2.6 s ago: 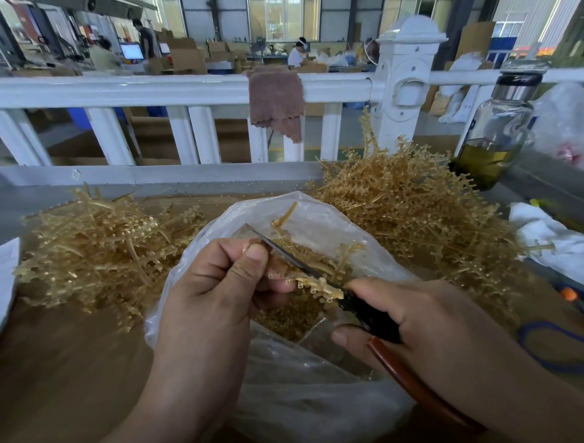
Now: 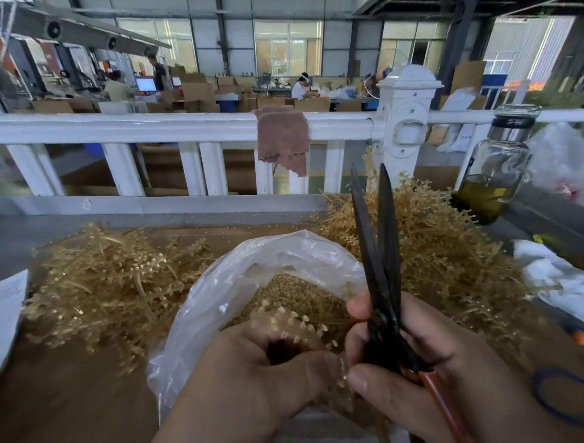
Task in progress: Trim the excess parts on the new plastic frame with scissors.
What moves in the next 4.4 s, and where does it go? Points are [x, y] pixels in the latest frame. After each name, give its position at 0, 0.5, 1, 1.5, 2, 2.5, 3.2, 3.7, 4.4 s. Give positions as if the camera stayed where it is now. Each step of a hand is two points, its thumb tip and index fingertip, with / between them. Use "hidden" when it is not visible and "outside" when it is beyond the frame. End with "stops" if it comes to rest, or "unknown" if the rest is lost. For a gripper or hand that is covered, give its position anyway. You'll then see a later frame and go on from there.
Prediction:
black scissors with red-brown handles: hidden hidden [402, 291] [386, 301] [367, 324] [357, 332] [358, 335] [357, 336] [361, 339]
amber plastic sprue frame: hidden hidden [316, 370] [289, 352] [273, 329] [273, 324] [274, 333] stops

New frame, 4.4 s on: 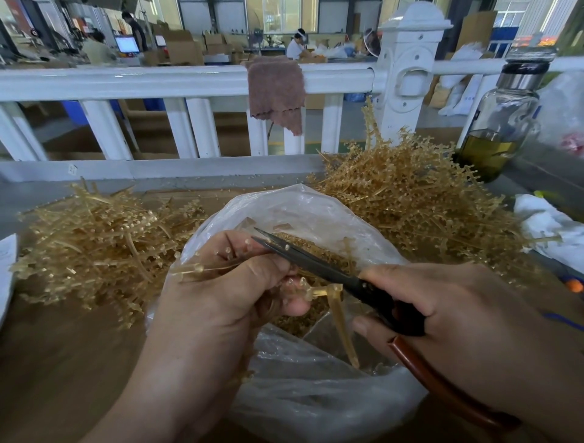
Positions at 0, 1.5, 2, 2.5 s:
amber plastic sprue frame: [276, 287] [266, 308] hidden hidden
left hand: [288, 270]/[289, 257] [289, 282]/[284, 282] unknown
right hand: [357, 320]/[365, 316] [365, 333]/[370, 316] unknown

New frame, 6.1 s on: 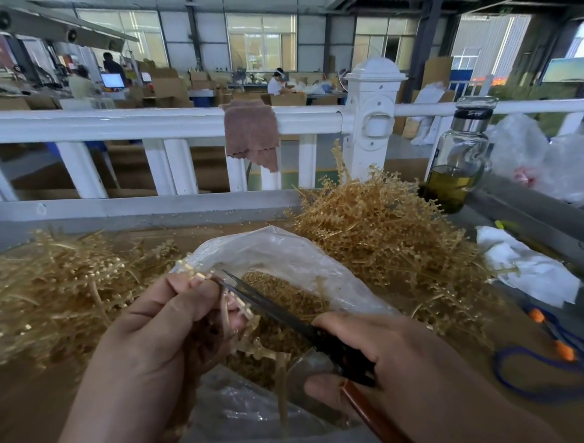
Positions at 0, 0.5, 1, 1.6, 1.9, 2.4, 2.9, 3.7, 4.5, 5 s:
black scissors with red-brown handles: [319, 338] [321, 337] [319, 339] [319, 330] [314, 329] [312, 329] [315, 332] [320, 332] [316, 332] [314, 338]
amber plastic sprue frame: [235, 320] [233, 325] [230, 332] [231, 334] [231, 333] [228, 331] [230, 337] [238, 338] [245, 343] [245, 347]
left hand: [214, 280]/[215, 289] [234, 309]/[206, 306] [222, 299]/[215, 305] [222, 297]/[220, 299] [232, 301]/[223, 300] [217, 290]/[221, 307] [213, 294]/[215, 312] [220, 287]/[225, 313] [227, 292]/[238, 313] [226, 295]/[237, 319]
right hand: [301, 388]/[301, 322] [313, 398]/[297, 317] [307, 397]/[304, 330] [306, 381]/[306, 309] [304, 364]/[304, 323] [299, 373]/[313, 344] [304, 372]/[318, 353] [309, 369]/[340, 358] [307, 373]/[318, 352] [305, 374]/[322, 360]

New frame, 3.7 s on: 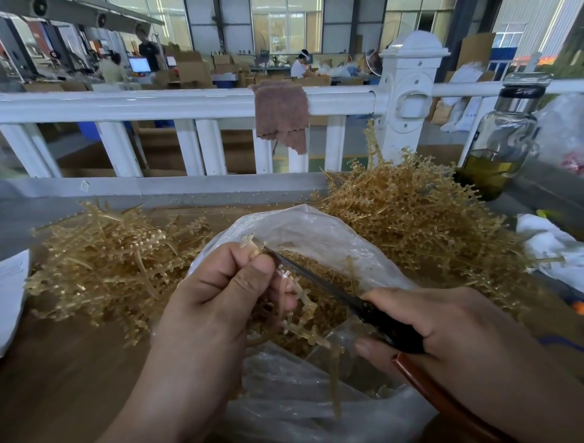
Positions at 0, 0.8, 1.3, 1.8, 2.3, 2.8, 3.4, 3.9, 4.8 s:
black scissors with red-brown handles: [364, 309] [360, 309] [357, 315] [352, 314] [352, 314] [351, 315] [350, 315] [352, 317] [352, 324]
amber plastic sprue frame: [287, 309] [294, 314] [293, 318] [294, 319] [296, 322] [296, 321] [296, 321] [300, 323] [301, 332]
left hand: [269, 260]/[274, 285] [276, 265]/[287, 285] [274, 268]/[285, 291] [281, 268]/[289, 293] [286, 274]/[294, 296] [285, 277]/[292, 295] [287, 276]/[290, 295] [291, 279]/[294, 298] [294, 284]/[296, 303]
right hand: [356, 342]/[383, 336] [355, 346]/[359, 329] [352, 347]/[363, 337] [352, 353]/[352, 333] [342, 348]/[350, 328] [341, 353]/[348, 327] [344, 353]/[347, 325] [342, 358]/[338, 325] [332, 355]/[357, 351]

